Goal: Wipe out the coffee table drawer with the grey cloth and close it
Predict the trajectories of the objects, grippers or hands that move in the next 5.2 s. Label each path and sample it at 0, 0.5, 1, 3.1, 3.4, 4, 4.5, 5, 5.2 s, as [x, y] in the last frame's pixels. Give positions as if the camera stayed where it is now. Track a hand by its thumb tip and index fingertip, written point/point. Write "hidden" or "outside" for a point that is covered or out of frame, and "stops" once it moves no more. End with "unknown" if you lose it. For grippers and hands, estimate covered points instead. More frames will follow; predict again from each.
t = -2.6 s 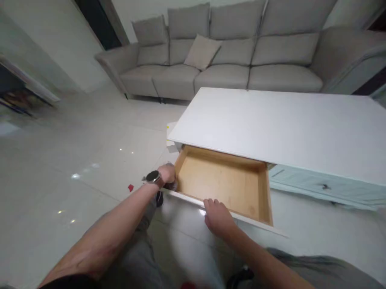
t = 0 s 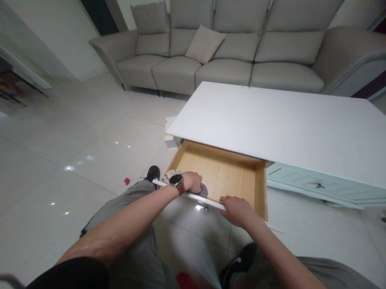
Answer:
grey patterned cloth: [199, 189] [224, 199] [225, 199] [237, 202] [261, 215] [202, 186] [207, 158] [213, 166] [197, 152]
left hand: [198, 192]/[197, 186] [221, 200]/[218, 197] [217, 200]/[222, 202] [232, 206]/[232, 208] [262, 218]/[266, 217] [198, 191]/[199, 191] [205, 163]/[206, 157] [204, 164]/[209, 161] [193, 155]/[196, 150]
right hand: [223, 211]/[222, 206] [240, 220]/[241, 208] [242, 218]/[237, 203] [272, 200]/[268, 196] [276, 200]/[270, 194] [270, 202]/[264, 194] [262, 203]/[258, 196] stops

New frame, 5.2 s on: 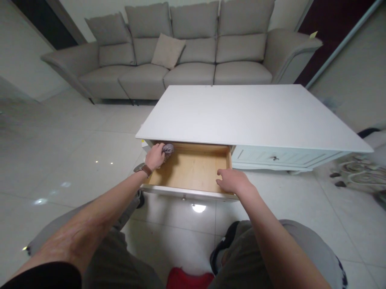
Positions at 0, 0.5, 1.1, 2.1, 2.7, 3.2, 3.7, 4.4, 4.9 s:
grey patterned cloth: [167, 150] [179, 169] [174, 168] [168, 148] [215, 151] [194, 151] [154, 151] [148, 173] [150, 157]
left hand: [163, 153]/[166, 148] [171, 184]/[174, 181] [171, 192]/[173, 191] [170, 194]/[174, 191] [166, 191]/[174, 190] [167, 191]/[174, 190] [170, 191]/[175, 191] [169, 191]/[175, 189] [171, 191]/[177, 188]
right hand: [219, 179]/[219, 176] [210, 182]/[205, 172] [179, 179]/[180, 166] [161, 152]/[159, 152] [213, 154]/[209, 158] [190, 154]/[188, 155] [152, 151]/[150, 146] [152, 173]/[144, 169] [147, 161]/[144, 159]

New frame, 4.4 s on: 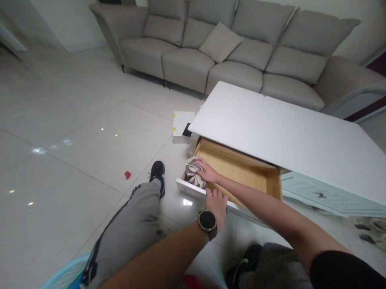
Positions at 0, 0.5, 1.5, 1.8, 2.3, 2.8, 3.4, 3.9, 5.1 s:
grey patterned cloth: [195, 172] [196, 154] [198, 153] [192, 158] [193, 159] [193, 158] [193, 158] [193, 158] [250, 174]
right hand: [198, 172]/[191, 166] [193, 157]/[188, 154] [201, 161]/[200, 145] [193, 173]/[186, 159] [195, 172]/[188, 158] [195, 172]/[189, 158] [195, 172]/[189, 157] [196, 172]/[189, 157] [258, 184]/[248, 174]

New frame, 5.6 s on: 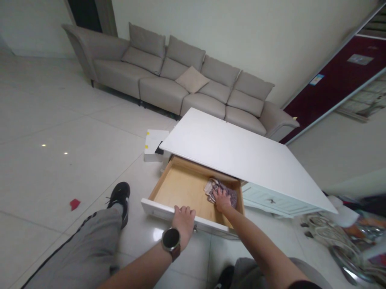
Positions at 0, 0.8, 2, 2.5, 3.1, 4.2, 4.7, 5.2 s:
grey patterned cloth: [220, 192] [221, 194] [240, 192] [243, 205] [239, 210] [235, 191] [237, 197] [238, 212]
right hand: [219, 201]/[213, 191] [216, 203]/[213, 193] [237, 195]/[232, 194] [233, 216]/[230, 212] [242, 220]/[238, 218] [235, 195]/[234, 194] [235, 207]/[234, 202] [236, 225]/[237, 220]

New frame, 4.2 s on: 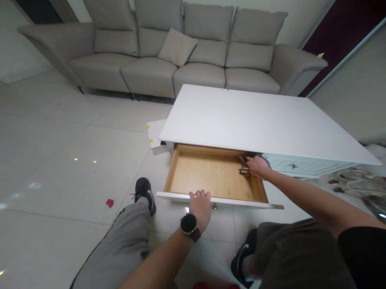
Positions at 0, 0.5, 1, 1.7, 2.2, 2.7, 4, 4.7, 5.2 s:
grey patterned cloth: [249, 164] [252, 170] [255, 185] [254, 183] [254, 182] [253, 183] [254, 184] [249, 164] hidden
right hand: [250, 169]/[248, 167] [252, 180]/[250, 175] [254, 198]/[255, 192] [254, 195]/[253, 189] [255, 195]/[253, 189] [254, 195]/[254, 189] [254, 196]/[255, 191] [249, 166]/[248, 166] unknown

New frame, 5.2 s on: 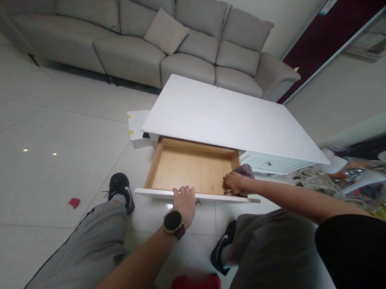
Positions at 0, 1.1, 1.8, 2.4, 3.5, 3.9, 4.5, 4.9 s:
grey patterned cloth: hidden [225, 163] [188, 152] [205, 158] [204, 152] [168, 154] [219, 164] [182, 156]

